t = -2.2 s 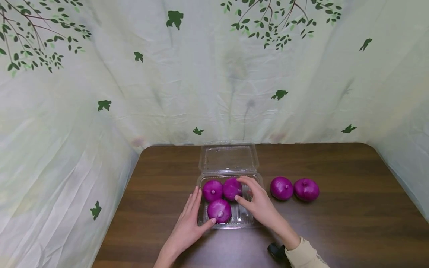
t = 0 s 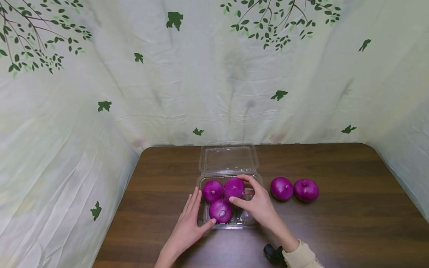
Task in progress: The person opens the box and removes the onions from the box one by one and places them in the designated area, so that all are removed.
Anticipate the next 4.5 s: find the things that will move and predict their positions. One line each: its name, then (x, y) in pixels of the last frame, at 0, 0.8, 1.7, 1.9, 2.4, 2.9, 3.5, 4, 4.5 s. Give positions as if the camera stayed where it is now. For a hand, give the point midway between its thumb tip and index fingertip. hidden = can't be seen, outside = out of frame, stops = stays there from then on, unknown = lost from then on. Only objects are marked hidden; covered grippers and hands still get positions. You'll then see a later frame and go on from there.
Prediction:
purple onion: (234, 189) (252, 189) (274, 185) (280, 185) (297, 184) (311, 182) (326, 182) (334, 183) (333, 187)
right hand: (227, 187) (245, 186) (269, 184) (275, 183) (291, 183) (306, 183) (322, 182) (331, 183) (330, 186)

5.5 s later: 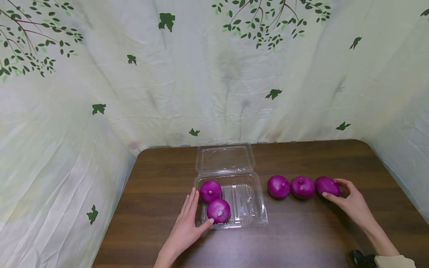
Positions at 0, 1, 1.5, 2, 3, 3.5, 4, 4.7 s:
right hand: (323, 186) (328, 188) (312, 185) (281, 190) (235, 203) (221, 203) (215, 204) (210, 203)

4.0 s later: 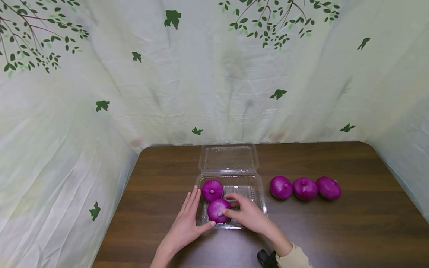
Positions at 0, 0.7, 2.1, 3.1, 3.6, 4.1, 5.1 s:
purple onion: (219, 211) (217, 211) (217, 213) (225, 203) (236, 200) (249, 198) (274, 201)
right hand: (217, 204) (213, 203) (210, 209) (218, 203) (230, 202) (243, 202) (269, 207)

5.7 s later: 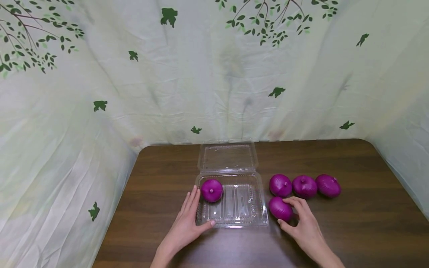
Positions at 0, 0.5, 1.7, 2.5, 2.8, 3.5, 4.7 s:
right hand: (275, 210) (276, 212) (268, 203) (230, 204) (220, 201) (205, 194) (201, 196)

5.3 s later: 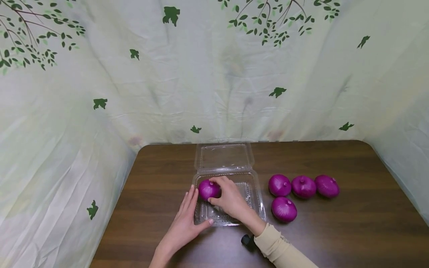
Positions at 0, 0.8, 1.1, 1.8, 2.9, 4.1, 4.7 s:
purple onion: (209, 191) (209, 196) (209, 197) (213, 194) (224, 200) (251, 201) (270, 204)
right hand: (202, 190) (200, 195) (199, 198) (204, 194) (216, 199) (244, 201) (265, 205)

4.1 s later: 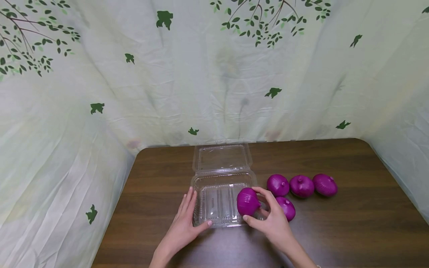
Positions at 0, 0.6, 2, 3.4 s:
purple onion: (248, 202) (267, 205) (313, 211) (307, 210)
right hand: (241, 202) (262, 205) (304, 210) (300, 209)

